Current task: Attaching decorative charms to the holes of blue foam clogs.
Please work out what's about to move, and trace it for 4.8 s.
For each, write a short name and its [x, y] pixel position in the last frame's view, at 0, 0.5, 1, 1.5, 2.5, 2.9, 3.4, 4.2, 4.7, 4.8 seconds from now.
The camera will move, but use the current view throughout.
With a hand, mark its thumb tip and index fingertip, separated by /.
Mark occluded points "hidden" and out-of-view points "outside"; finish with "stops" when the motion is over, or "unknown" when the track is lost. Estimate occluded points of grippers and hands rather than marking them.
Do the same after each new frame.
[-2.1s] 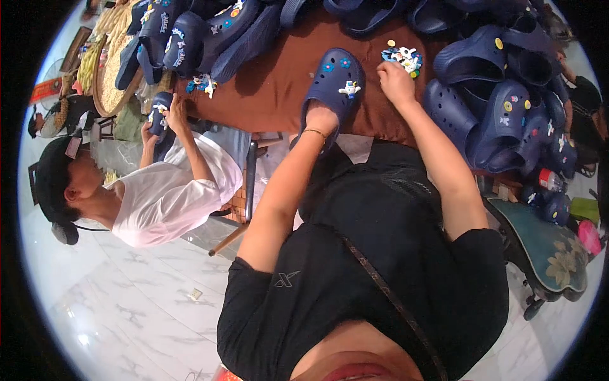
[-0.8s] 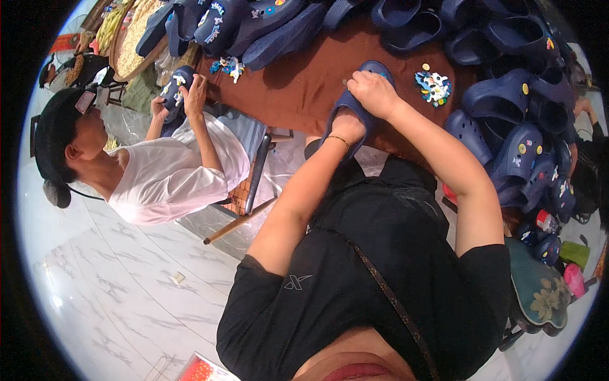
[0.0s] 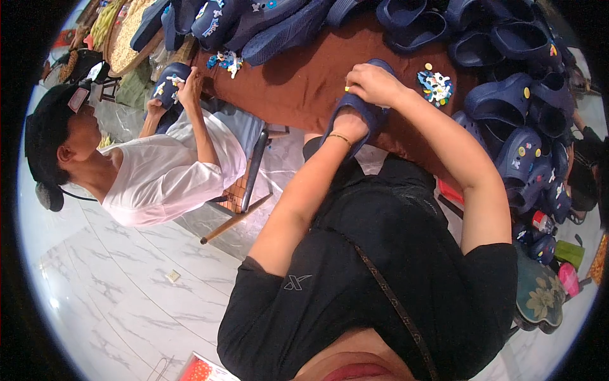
left hand: [375, 117]/[376, 98] [383, 111]/[383, 89] [379, 125]/[378, 113] [379, 114]/[379, 94] [368, 123]/[365, 112] [384, 108]/[381, 87] [364, 118]/[362, 108] [363, 120]/[362, 111] [356, 120]/[353, 117] [355, 123]/[354, 121]
right hand: [354, 91]/[354, 87] [360, 86]/[356, 83] [359, 91]/[354, 86] [354, 91]/[354, 85] [355, 87]/[353, 85] [354, 90]/[352, 82] [352, 82]/[355, 80] [366, 106]/[357, 87] [375, 114]/[375, 100] [381, 122]/[384, 111]

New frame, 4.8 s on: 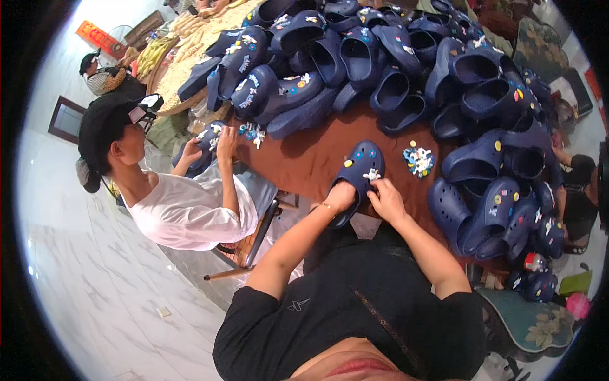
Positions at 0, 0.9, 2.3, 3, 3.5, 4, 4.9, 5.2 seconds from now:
navy clog with astronaut and blue flower charms: [357, 175] [300, 27] [320, 48] stops
navy clog with yellow and pink charms: [496, 100] [496, 100] [396, 150] [351, 167] [343, 164] [345, 168] [352, 164] [352, 163]
yellow heart-shaped charm: [517, 96] hidden [420, 140] hidden hidden hidden hidden hidden
left hand: [352, 196]/[352, 195] [293, 63]/[284, 48] [362, 189]/[351, 160] [350, 184]/[354, 178] [355, 181]/[354, 178] [356, 184]/[355, 179] [355, 182]/[353, 178] [351, 181]/[350, 179]
right hand: [372, 194]/[375, 184] [387, 196]/[386, 193] [377, 197]/[380, 184] [365, 139]/[362, 130] [363, 138]/[364, 136] [358, 146]/[355, 141] [371, 157]/[372, 153] [412, 159]/[415, 151]

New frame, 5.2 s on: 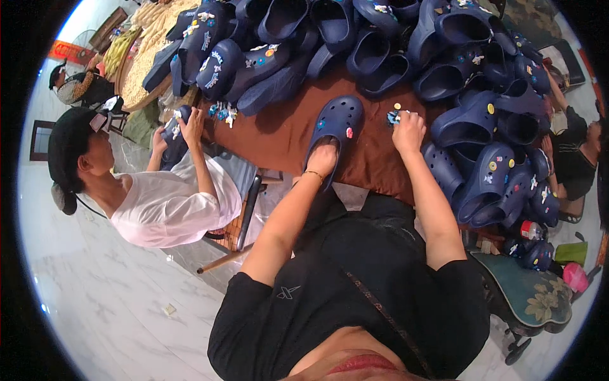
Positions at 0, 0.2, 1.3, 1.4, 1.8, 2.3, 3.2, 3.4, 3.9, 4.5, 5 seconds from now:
right hand: [398, 124]/[402, 116] [369, 134]/[368, 119] [353, 141]/[357, 131] [361, 135]/[365, 125] [401, 126]/[406, 121] [405, 112]/[403, 111] [354, 109]/[355, 108] [355, 106]/[357, 105] [353, 118]/[352, 113] [347, 113]/[348, 112] [353, 150]/[359, 131]

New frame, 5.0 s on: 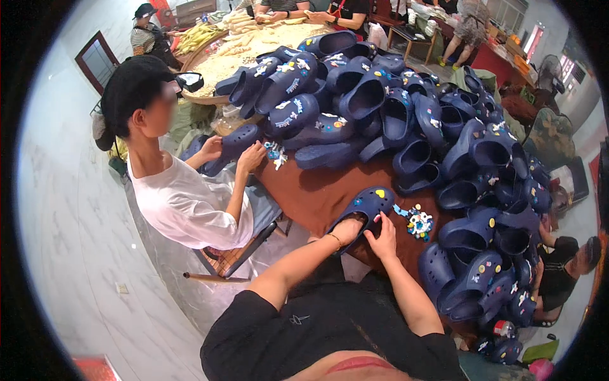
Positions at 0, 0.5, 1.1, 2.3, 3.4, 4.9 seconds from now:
navy clog with yellow and pink charms: [361, 213] [360, 219] [368, 82] [374, 67] stops
navy clog with white astronaut charm: [481, 152] [481, 152] [481, 152] [459, 158] [355, 212] [342, 216]
yellow heart-shaped charm: [381, 193] [380, 192] [398, 53] hidden hidden hidden
left hand: [360, 231]/[361, 227] [332, 248]/[326, 238] [307, 106]/[316, 110] [333, 241]/[333, 229] [346, 217]/[345, 214] [349, 225]/[346, 223]
right hand: [372, 231]/[383, 216] [377, 234]/[382, 225] [370, 232]/[373, 226] [419, 189]/[419, 187] [400, 208]/[402, 206] [362, 197]/[362, 192]

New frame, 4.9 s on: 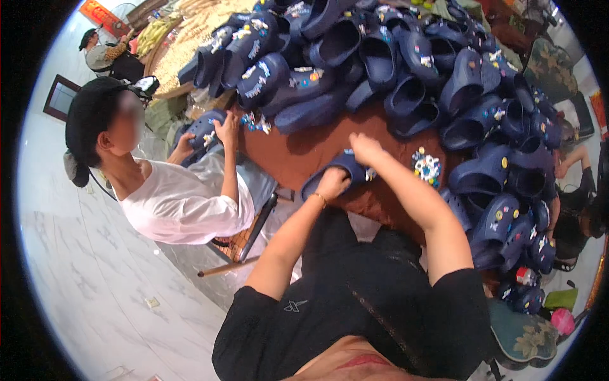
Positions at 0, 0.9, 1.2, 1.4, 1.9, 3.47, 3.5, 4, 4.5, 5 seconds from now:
navy clog with white astronaut charm: [340, 173] [340, 172] [344, 168] [347, 171] [364, 113] [397, 57] stops
navy clog with blue flower and green charms: [473, 124] [473, 124] [473, 124] [473, 124] [473, 124] [381, 142] [367, 157] [352, 160] stops
blue and white lettering charm: hidden [352, 155] [356, 153] [352, 157] [374, 93] hidden hidden hidden hidden hidden
white astronaut charm: [499, 114] [499, 114] [499, 114] [499, 114] [499, 114] [407, 126] [394, 131] [364, 132] [364, 136] [366, 138]
left hand: [349, 182]/[345, 180] [349, 181]/[344, 179] [347, 186]/[347, 180] [337, 201]/[339, 191] [346, 144]/[346, 135] [363, 192]/[367, 184] [363, 189]/[366, 182] [354, 184]/[353, 181] [356, 188]/[355, 184] [357, 191]/[355, 186]
right hand: [356, 149]/[355, 145] [356, 156]/[363, 145] [364, 147]/[373, 141] [395, 156]/[395, 156] [392, 198]/[394, 197] [383, 165]/[383, 148] [375, 170]/[374, 154] [368, 163]/[372, 174] [369, 167]/[370, 172] [364, 154]/[375, 162]

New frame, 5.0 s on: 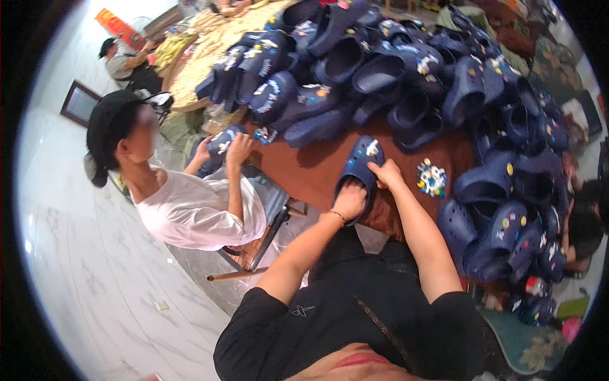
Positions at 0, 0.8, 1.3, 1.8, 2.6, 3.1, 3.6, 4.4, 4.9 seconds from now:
right hand: [369, 163]/[381, 171] [361, 144]/[384, 139] [386, 139]/[391, 144] [360, 153]/[360, 146] [433, 169]/[437, 163] [433, 171]/[433, 168] [433, 172]/[435, 166] [383, 169]/[381, 161] [392, 162]/[388, 153]

